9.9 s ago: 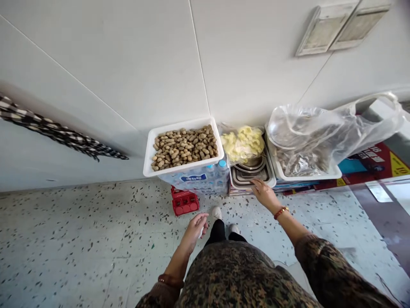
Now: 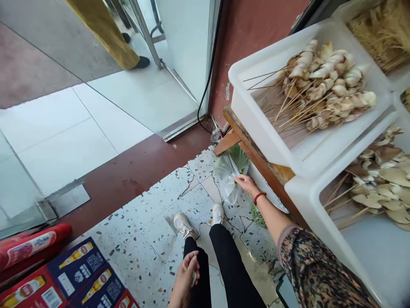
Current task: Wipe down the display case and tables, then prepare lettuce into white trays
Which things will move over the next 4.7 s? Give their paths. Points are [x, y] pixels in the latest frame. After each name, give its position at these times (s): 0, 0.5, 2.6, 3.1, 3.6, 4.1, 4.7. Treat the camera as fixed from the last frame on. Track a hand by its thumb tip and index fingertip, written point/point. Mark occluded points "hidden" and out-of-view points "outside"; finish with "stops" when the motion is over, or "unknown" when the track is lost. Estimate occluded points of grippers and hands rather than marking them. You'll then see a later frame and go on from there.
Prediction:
translucent plastic bag of lettuce: [230, 172] [210, 218] outside outside hidden hidden hidden
left hand: [198, 253]/[198, 253] [183, 260]/[178, 256] unknown
right hand: [234, 179]/[237, 183] [250, 227]/[248, 234] unknown

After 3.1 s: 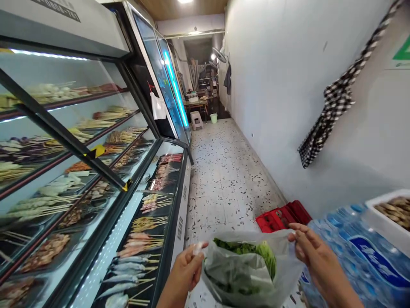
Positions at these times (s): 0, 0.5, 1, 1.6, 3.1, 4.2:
translucent plastic bag of lettuce: [247, 270] [222, 153] [215, 124] [212, 105] [197, 91] [195, 86]
crumpled white tissue: [198, 249] [199, 153] [199, 124] [202, 105] [191, 91] [188, 86]
right hand: [295, 229]/[289, 224] [243, 137]/[241, 141] [226, 114]/[226, 118] [220, 99]/[221, 102] [201, 88]/[201, 90] [197, 84]/[197, 84]

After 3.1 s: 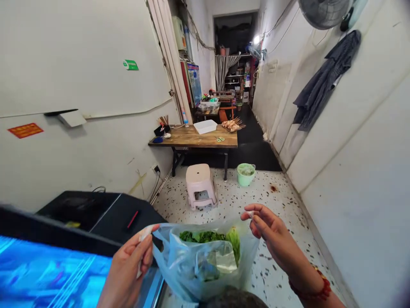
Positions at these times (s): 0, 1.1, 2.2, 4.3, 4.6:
translucent plastic bag of lettuce: [205, 258] [210, 123] [187, 121] [181, 134] [182, 132]
crumpled white tissue: [145, 235] [184, 116] [175, 120] hidden hidden
left hand: [153, 234]/[159, 226] [191, 110]/[188, 113] [179, 116]/[176, 116] [179, 138]/[178, 140] [177, 135]/[177, 138]
right hand: [252, 216]/[245, 212] [223, 104]/[221, 105] [201, 118]/[200, 122] [196, 135]/[196, 136] [197, 133]/[196, 133]

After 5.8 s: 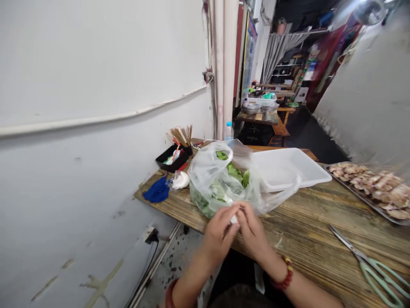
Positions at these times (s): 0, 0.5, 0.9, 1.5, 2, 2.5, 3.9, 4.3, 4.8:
translucent plastic bag of lettuce: [224, 180] [224, 181] [224, 178] [227, 190] [229, 191] [227, 193] [219, 189] [225, 191] [226, 195]
crumpled white tissue: [234, 219] [188, 169] [183, 197] stops
head of green lettuce: hidden hidden hidden [241, 190] [241, 190] [241, 190] [223, 192] [231, 192] [234, 200]
left hand: [240, 224]/[243, 207] [187, 168]/[187, 161] [243, 190]/[249, 184] [222, 212]/[219, 219] [244, 228]/[247, 228] [221, 228]/[222, 226] [238, 231]/[244, 218] [248, 247]/[249, 226] [252, 251]/[252, 230]
right hand: [240, 214]/[233, 207] [245, 171]/[239, 164] [245, 199]/[250, 199] [261, 212]/[261, 217] [246, 207]/[243, 203] [239, 225]/[241, 210] [231, 217]/[231, 200] [226, 196]/[227, 183] [233, 219]/[229, 194]

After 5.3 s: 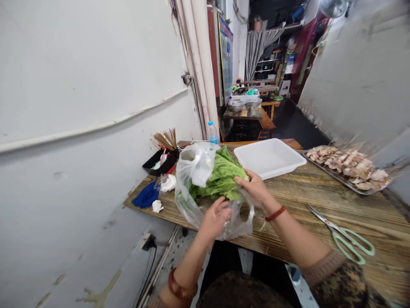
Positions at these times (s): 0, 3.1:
translucent plastic bag of lettuce: [206, 192] [202, 186]
scissors with pale green handles: [341, 234] [215, 222]
head of green lettuce: [224, 175] [180, 183]
left hand: [229, 210]/[227, 199] [178, 193]/[177, 187]
right hand: [233, 178]/[235, 169] [210, 226]/[208, 217]

